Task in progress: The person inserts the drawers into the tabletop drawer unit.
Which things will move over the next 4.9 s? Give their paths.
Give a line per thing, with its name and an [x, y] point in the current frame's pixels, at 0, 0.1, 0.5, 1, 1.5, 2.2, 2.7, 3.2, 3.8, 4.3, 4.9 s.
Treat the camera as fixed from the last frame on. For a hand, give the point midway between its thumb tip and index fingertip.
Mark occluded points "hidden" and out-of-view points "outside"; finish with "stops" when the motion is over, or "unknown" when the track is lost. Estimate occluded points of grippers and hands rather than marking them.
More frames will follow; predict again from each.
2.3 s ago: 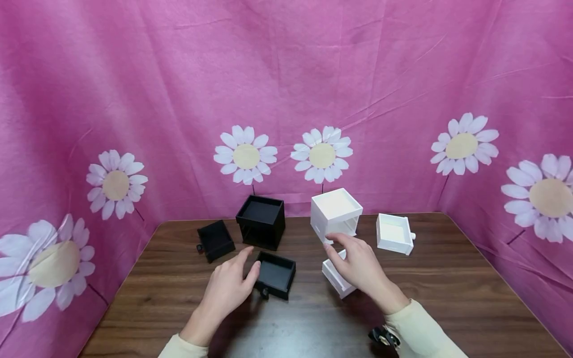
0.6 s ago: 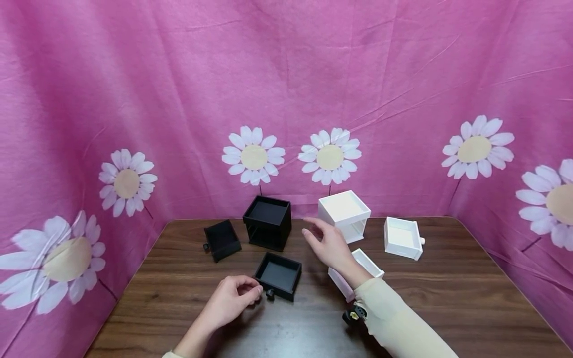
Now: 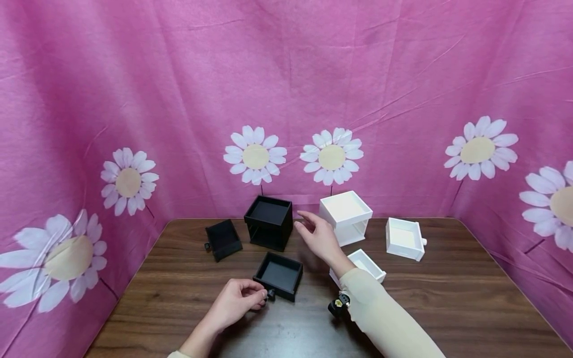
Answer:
black drawer with knob: [279, 275] [279, 275] [279, 275] [279, 275] [280, 275] [280, 275] [278, 274] [276, 275] [270, 269] [263, 260] [260, 254]
left hand: [270, 298] [271, 297] [274, 298] [277, 298] [280, 300] [281, 300] [281, 298] [276, 297] [269, 287] [263, 279] [260, 271]
right hand: [302, 219] [300, 218] [295, 215] [295, 211] [292, 210] stops

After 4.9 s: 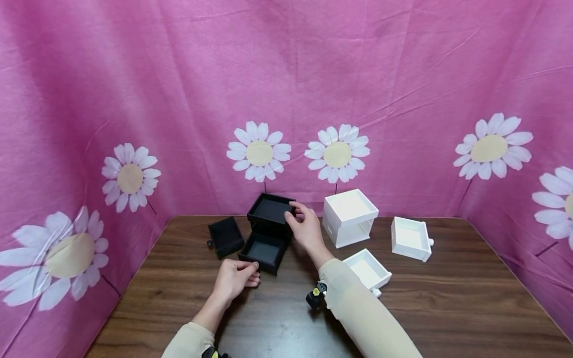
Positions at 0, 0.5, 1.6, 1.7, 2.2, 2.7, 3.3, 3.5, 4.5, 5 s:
black drawer with knob: [263, 253] [263, 250] [267, 245] [267, 246] [268, 244] [269, 241] [270, 239] stops
left hand: [263, 270] [263, 267] [267, 261] [268, 261] [269, 259] [271, 254] [273, 250] [274, 249] [274, 246] [268, 249]

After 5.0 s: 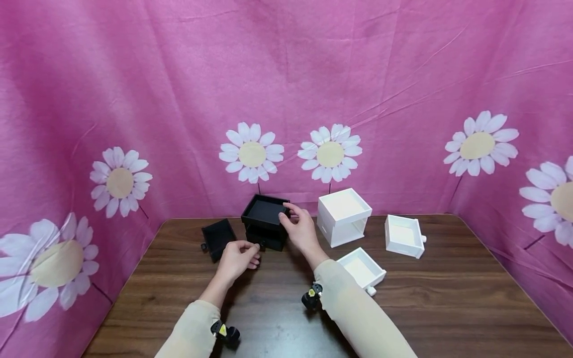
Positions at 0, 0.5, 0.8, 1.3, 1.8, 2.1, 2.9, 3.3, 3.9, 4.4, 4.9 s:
left hand: [263, 250] [248, 252] [236, 254] [220, 254] [203, 256] [200, 257] [205, 250] [208, 249] [209, 253] [210, 255] [207, 257]

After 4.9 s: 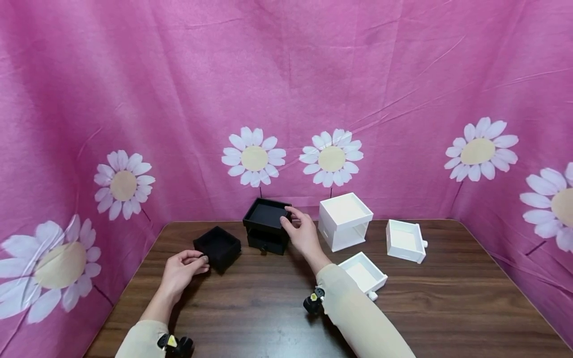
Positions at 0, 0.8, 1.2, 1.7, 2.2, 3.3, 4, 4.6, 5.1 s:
black drawer with knob: [218, 249] [222, 249] [229, 251] [238, 250] [247, 249] [252, 246] stops
left hand: [208, 260] [215, 265] [222, 267] [233, 268] [242, 265] [249, 263] [253, 262] stops

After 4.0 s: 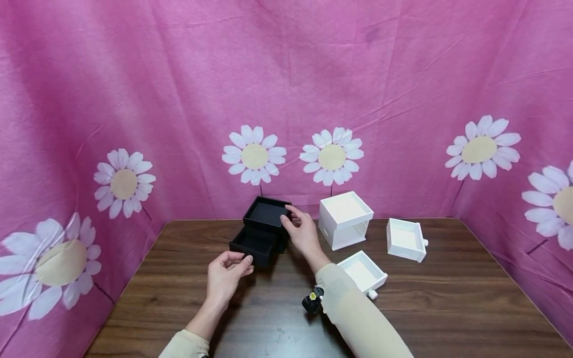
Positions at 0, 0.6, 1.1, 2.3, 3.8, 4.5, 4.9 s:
black drawer with knob: [254, 245] [255, 244] [256, 245] [257, 243] [264, 231] stops
left hand: [253, 260] [254, 261] [256, 264] [256, 262] [266, 242] stops

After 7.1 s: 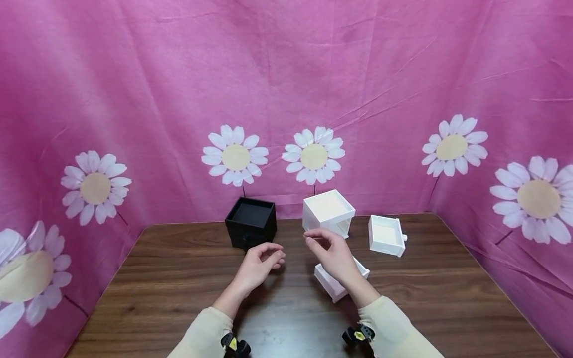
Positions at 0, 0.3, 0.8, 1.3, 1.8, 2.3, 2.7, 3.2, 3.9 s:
left hand: [287, 254] [291, 252] [300, 245] unknown
right hand: [311, 239] [319, 243] [335, 249] [348, 259] [359, 267] [367, 276] [368, 287] [362, 294] [360, 295]

